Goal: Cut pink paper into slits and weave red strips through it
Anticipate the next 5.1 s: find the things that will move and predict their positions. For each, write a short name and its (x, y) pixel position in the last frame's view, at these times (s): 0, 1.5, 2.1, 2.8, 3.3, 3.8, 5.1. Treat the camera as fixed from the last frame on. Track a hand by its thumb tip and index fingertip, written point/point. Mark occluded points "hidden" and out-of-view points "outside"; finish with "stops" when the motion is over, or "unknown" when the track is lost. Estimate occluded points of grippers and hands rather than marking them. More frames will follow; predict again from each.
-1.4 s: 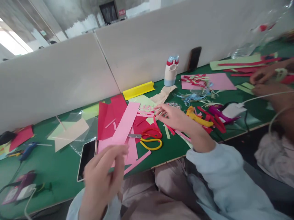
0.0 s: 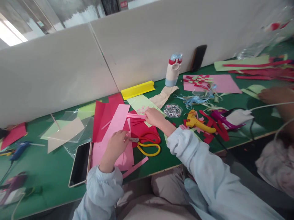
bunch of pink paper strips: (136, 116) (117, 172) (120, 171) (121, 170) (122, 159) (123, 157) (128, 162)
single pink paper strip: (136, 167) (133, 167) (137, 165) (138, 161) (142, 153) (142, 151) hidden
left hand: (129, 134)/(131, 137) (108, 158)/(112, 154) (112, 157)/(116, 153) (113, 157)/(116, 153) (116, 152)/(118, 149) (114, 155)/(110, 148) (121, 155)/(122, 159)
right hand: (147, 117)/(146, 117) (137, 167)/(138, 167) (144, 162)/(142, 164) (146, 164)/(146, 165) (149, 157)/(151, 161) (149, 157)/(151, 161) (139, 129)/(138, 126)

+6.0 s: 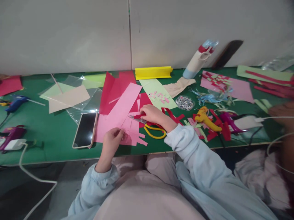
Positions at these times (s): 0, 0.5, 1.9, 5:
folded red paper strip: (139, 116) (135, 113) (129, 124) (132, 124)
left hand: (125, 129)/(125, 133) (118, 127)/(117, 122) (124, 124)/(123, 126) unknown
right hand: (142, 116)/(141, 115) (140, 112)/(137, 114) (135, 126)/(134, 128) (143, 127)/(142, 130)

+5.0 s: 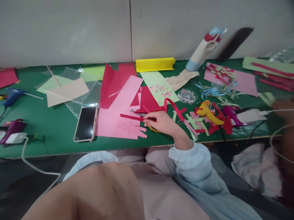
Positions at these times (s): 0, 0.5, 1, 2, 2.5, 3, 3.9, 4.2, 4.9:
folded pink paper strip: hidden hidden hidden hidden (123, 124) (118, 123) (124, 123) (125, 123) (128, 129)
folded red paper strip: (133, 117) (133, 118) (137, 114) (139, 112) (147, 113) stops
right hand: (144, 121)/(143, 124) (144, 121)/(143, 125) (146, 119)/(145, 122) (143, 116)/(141, 113) (130, 129)/(128, 126) (130, 124)/(130, 129) (136, 122)/(137, 123) (138, 117)/(140, 120) (142, 120)/(143, 124)

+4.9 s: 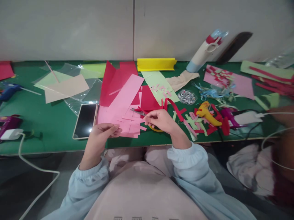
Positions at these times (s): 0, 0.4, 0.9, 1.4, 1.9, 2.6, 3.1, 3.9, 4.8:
folded pink paper strip: (129, 127) (128, 135) (139, 138) (150, 144) (149, 139) (152, 140) (148, 128) (137, 118) (131, 120)
folded red paper strip: (148, 112) (148, 112) (145, 113) (143, 119) (136, 120) (132, 128) (135, 135) (147, 124) (154, 124)
left hand: (121, 126)/(119, 127) (122, 131)/(121, 132) (127, 135)/(126, 137) (137, 137)/(140, 136) (133, 131)/(135, 129) (130, 131)/(128, 130) (127, 128)/(124, 127) (121, 124)/(119, 124) (114, 126)/(110, 126)
right hand: (143, 119)/(144, 123) (154, 116)/(153, 118) (148, 113)/(148, 110) (140, 109)/(138, 107) (136, 113)/(134, 113) (129, 125)/(127, 123) (131, 122)/(131, 119) (143, 114)/(145, 111) (152, 111)/(153, 110)

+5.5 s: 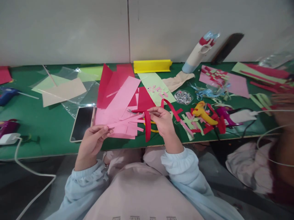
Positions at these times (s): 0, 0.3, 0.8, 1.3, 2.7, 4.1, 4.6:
folded pink paper strip: (126, 122) (126, 122) (126, 121) (128, 123) (140, 123) (134, 141) (136, 146)
folded red paper strip: (148, 125) (148, 126) (144, 128) (142, 128) (126, 128) (137, 150) (138, 155)
left hand: (110, 128)/(108, 128) (111, 127)/(108, 128) (112, 126)/(110, 127) (113, 126)/(111, 126) (126, 120)/(126, 120) (134, 142)/(132, 143) (136, 147)/(133, 149)
right hand: (146, 113)/(147, 111) (145, 113)/(147, 111) (145, 115)/(145, 114) (141, 117)/(144, 112) (132, 117)/(131, 118) (135, 138)/(135, 141) (137, 144)/(135, 146)

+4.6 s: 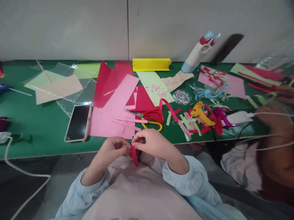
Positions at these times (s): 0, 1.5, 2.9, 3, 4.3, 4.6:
folded pink paper strip: (133, 147) (134, 126) (135, 126) (136, 126) (129, 119) (130, 119)
folded red paper strip: (135, 156) (124, 140) (123, 142) (123, 141) (129, 130) (126, 130)
long red paper strip: (169, 107) (169, 102) (142, 111) (141, 108) (126, 129) (123, 131)
left hand: (133, 148)/(130, 150) (123, 125)/(119, 128) (122, 126)/(118, 130) (122, 127)/(118, 130) (124, 116)/(121, 121) (124, 115)/(120, 121)
right hand: (134, 144)/(132, 147) (142, 110)/(142, 110) (141, 92)/(138, 91) (138, 100)/(135, 97) (129, 113)/(124, 113) (125, 115)/(122, 115)

